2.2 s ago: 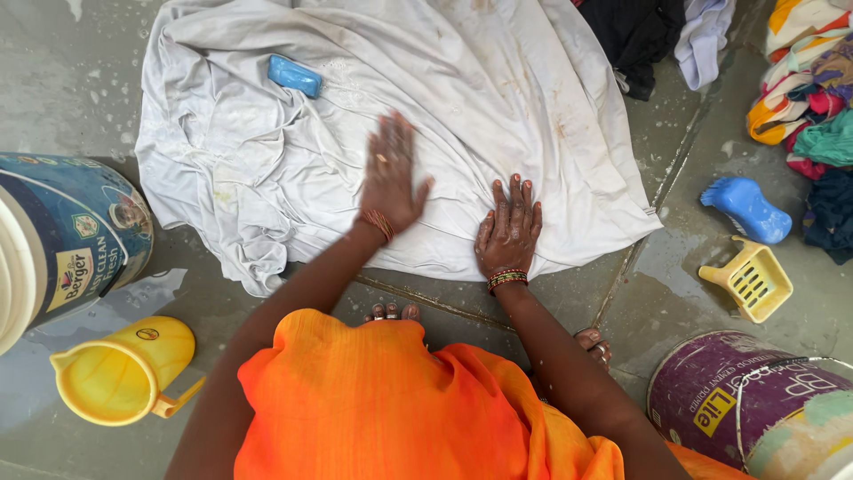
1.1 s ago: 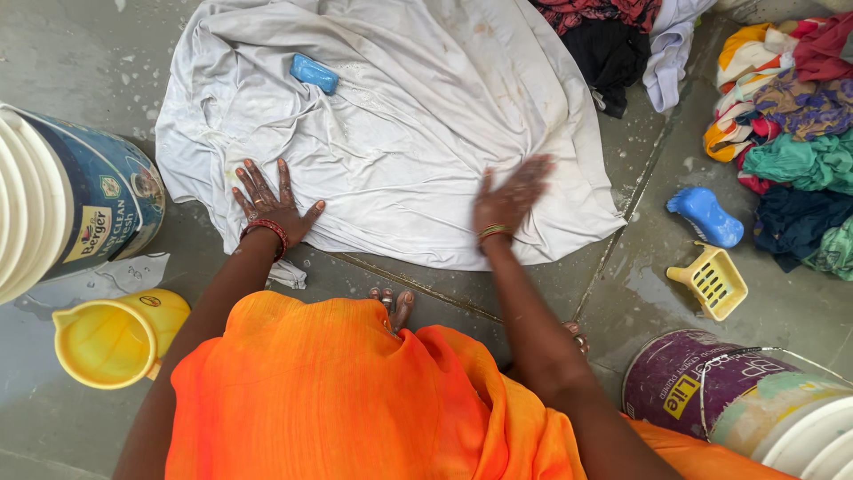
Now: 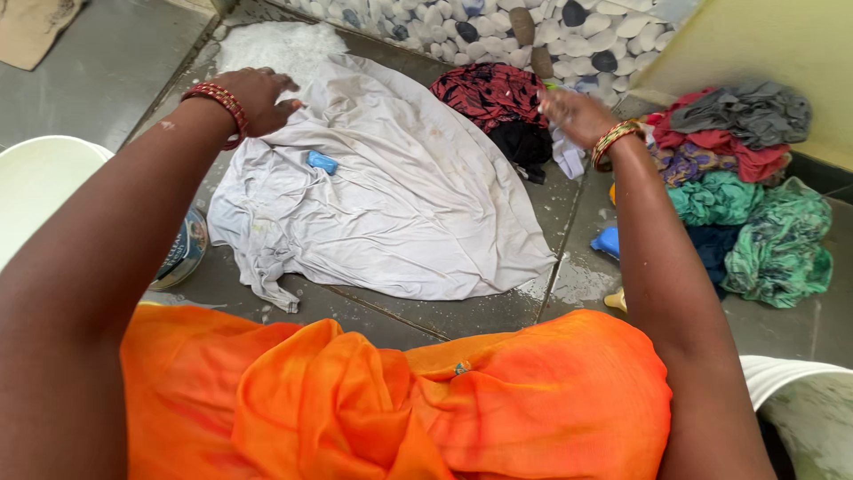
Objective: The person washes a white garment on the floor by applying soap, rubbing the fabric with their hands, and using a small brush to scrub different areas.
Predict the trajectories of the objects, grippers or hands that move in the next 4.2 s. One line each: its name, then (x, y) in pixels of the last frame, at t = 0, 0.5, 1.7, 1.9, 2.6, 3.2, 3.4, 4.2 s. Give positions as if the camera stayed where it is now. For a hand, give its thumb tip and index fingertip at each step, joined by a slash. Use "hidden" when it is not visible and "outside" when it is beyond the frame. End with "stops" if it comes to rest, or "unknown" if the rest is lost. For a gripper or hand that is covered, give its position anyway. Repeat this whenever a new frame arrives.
white garment: (380, 193) (380, 193) (363, 200) (360, 199) (367, 189) (369, 185) (366, 194) (377, 214)
blue soap bar: (321, 163) (334, 170) (490, 184) (482, 179) stops
left hand: (294, 111)/(286, 93) (349, 199)/(339, 172) (490, 246)/(515, 216) (464, 193)/(472, 165) (427, 161)/(417, 134) (426, 202)/(402, 173) (453, 271)/(443, 236) (482, 296)/(475, 291)
right hand: (544, 119)/(545, 106) (521, 250)/(525, 224) (518, 252)/(521, 227) (518, 251)/(522, 227) (520, 248)/(527, 222) (514, 252)/(525, 227) (511, 252)/(529, 225) (539, 291)/(545, 282)

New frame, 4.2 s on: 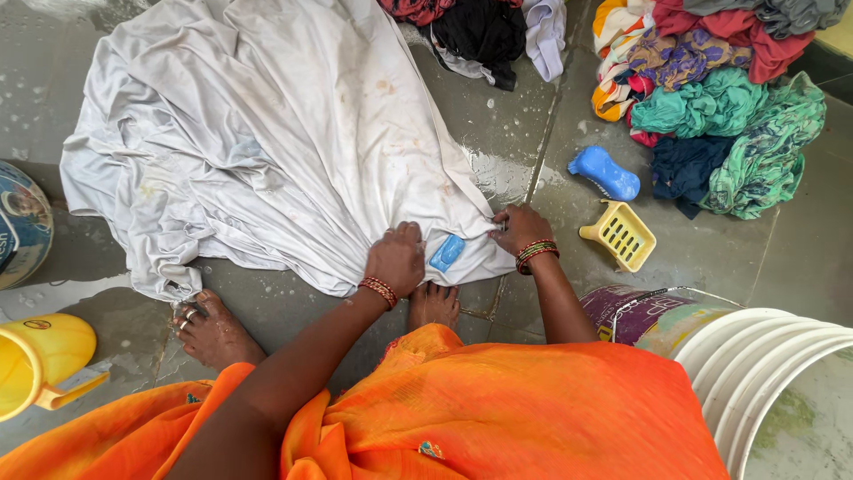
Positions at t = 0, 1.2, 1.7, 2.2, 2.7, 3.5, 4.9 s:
white garment: (280, 153) (267, 132) (257, 139) (278, 155) (258, 166) (307, 166) (372, 91)
blue soap bar: (446, 252) (446, 252) (446, 252) (374, 112) (445, 53) stops
yellow plastic mug: (37, 360) (37, 360) (37, 360) (37, 360) (37, 360) (37, 360) (403, 239)
left hand: (426, 256)/(418, 248) (388, 75)/(381, 31) (375, 82)/(365, 38) (378, 154)/(390, 125) (377, 239)/(345, 199) (330, 250)/(315, 247) (352, 243)/(373, 239)
right hand: (492, 235)/(499, 221) (449, 228)/(478, 195) (445, 227)/(468, 191) (440, 223)/(460, 188) (444, 179)/(463, 158) (465, 135)/(473, 121) (401, 255)/(409, 234)

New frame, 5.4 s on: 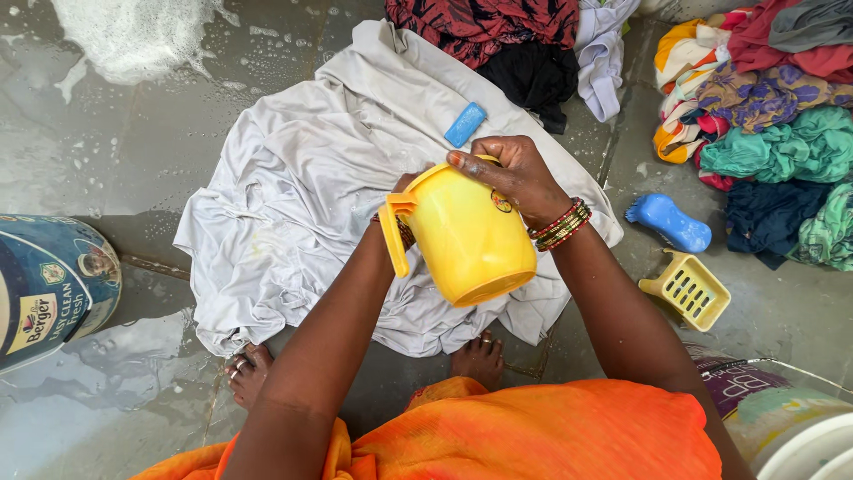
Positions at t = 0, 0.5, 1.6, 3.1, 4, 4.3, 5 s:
white garment: (373, 187) (373, 187) (382, 205) (381, 222) (388, 208) (378, 209) (380, 222)
blue soap bar: (465, 124) (465, 124) (471, 142) (514, 136) (526, 118) (530, 112) (511, 134)
yellow plastic mug: (467, 233) (311, 303) (88, 421) stops
left hand: (429, 158)/(442, 169) (304, 304)/(284, 311) (353, 270)/(315, 241) (356, 328)/(348, 324) (354, 322)/(346, 318) stops
right hand: (459, 164)/(479, 187) (410, 256)/(406, 222) (474, 152)/(473, 133) (488, 143)/(518, 130) (366, 274)/(372, 260) (513, 115)/(541, 109) (491, 137)/(515, 139)

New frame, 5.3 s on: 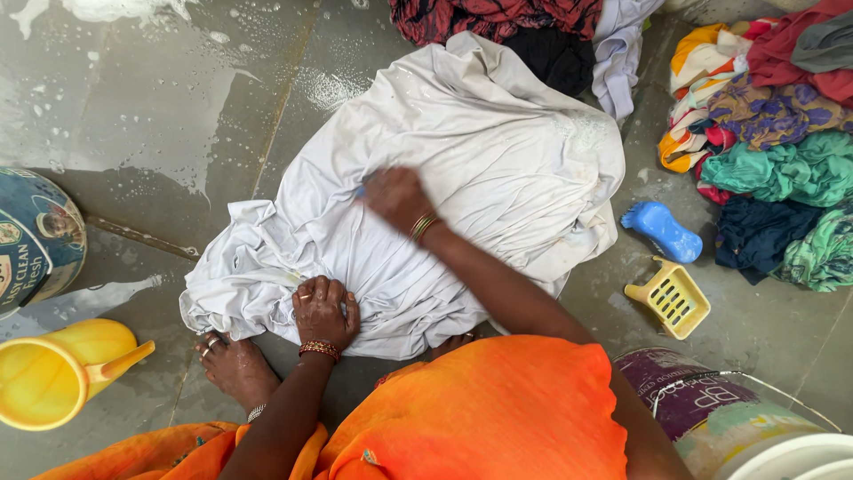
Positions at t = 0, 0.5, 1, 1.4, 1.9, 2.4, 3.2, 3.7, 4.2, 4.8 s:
white garment: (426, 200) (429, 201) (420, 203) (411, 206) (416, 200) (413, 216) (437, 237) (439, 245) (427, 246) (431, 242)
blue soap bar: (365, 195) (327, 246) (452, 186) (555, 136) (561, 136) (543, 198) (364, 274) (399, 232) (511, 134) (415, 148)
left hand: (349, 295)/(339, 291) (352, 291)/(343, 287) (351, 293)/(342, 285) (351, 290)/(343, 286) (350, 288)/(341, 284) (355, 212)/(347, 183) (370, 306)/(358, 299) (364, 315)/(353, 306) (358, 311)/(348, 303) (358, 308)/(349, 300)
right hand: (371, 198)/(381, 185) (342, 232)/(344, 223) (348, 255)/(359, 250) (533, 137)/(551, 149) (540, 133)/(565, 137) (534, 187)/(547, 183) (368, 271)/(362, 257) (405, 223)/(415, 208) (495, 138)/(511, 128) (408, 167)/(405, 155)

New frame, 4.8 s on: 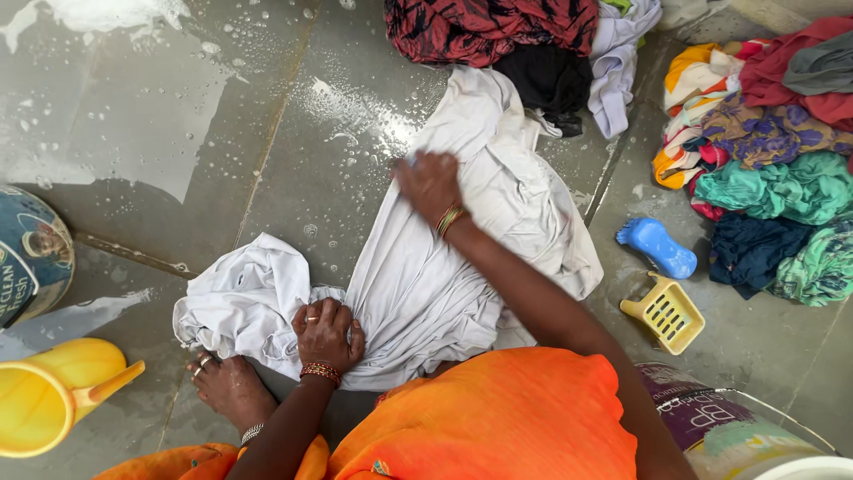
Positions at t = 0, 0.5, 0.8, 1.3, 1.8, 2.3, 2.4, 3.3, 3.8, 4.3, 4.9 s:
white garment: (426, 253) (417, 255) (401, 294) (405, 287) (585, 216) (431, 138) (429, 144) (422, 169) (414, 166) (414, 170) (421, 168)
blue soap bar: (412, 161) (455, 198) (480, 219) (563, 260) (593, 250) (617, 243) (597, 231) (377, 298) stops
left hand: (353, 321)/(344, 313) (350, 319)/(340, 311) (357, 326)/(340, 291) (324, 285)/(306, 226) (110, 236)/outside (356, 286)/(359, 274) (368, 288)/(373, 263) (379, 333)/(370, 304) (368, 323)/(351, 306) stops
right hand: (403, 179)/(400, 167) (464, 107)/(468, 82) (466, 213)/(494, 197) (540, 234)/(567, 220) unknown

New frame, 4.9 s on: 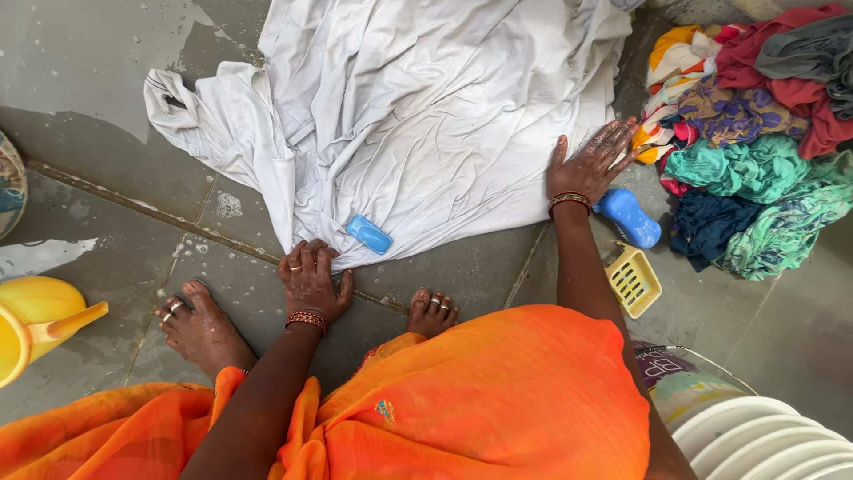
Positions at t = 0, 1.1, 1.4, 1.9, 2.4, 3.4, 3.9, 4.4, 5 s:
white garment: (413, 120) (404, 135) (405, 128) (406, 131) (406, 130) (417, 119) (429, 101) (413, 89) (388, 129)
blue soap bar: (368, 235) (368, 235) (368, 235) (368, 235) (368, 235) (348, 237) (514, 162) hidden hidden
left hand: (346, 274)/(332, 253) (346, 280)/(333, 260) (346, 279)/(334, 258) (351, 274)/(339, 252) (350, 274)/(337, 252) (345, 271)/(333, 246) (405, 273)/(418, 240) (429, 229)/(437, 199) (417, 185)/(418, 154)
right hand: (547, 142)/(597, 128) (488, 164)/(538, 144) (459, 182)/(501, 164) (600, 166)/(496, 143) (620, 187)/(610, 252) (344, 251)/(349, 210) (501, 168)/(492, 157) (521, 197)/(528, 183) (724, 235)/(692, 241)

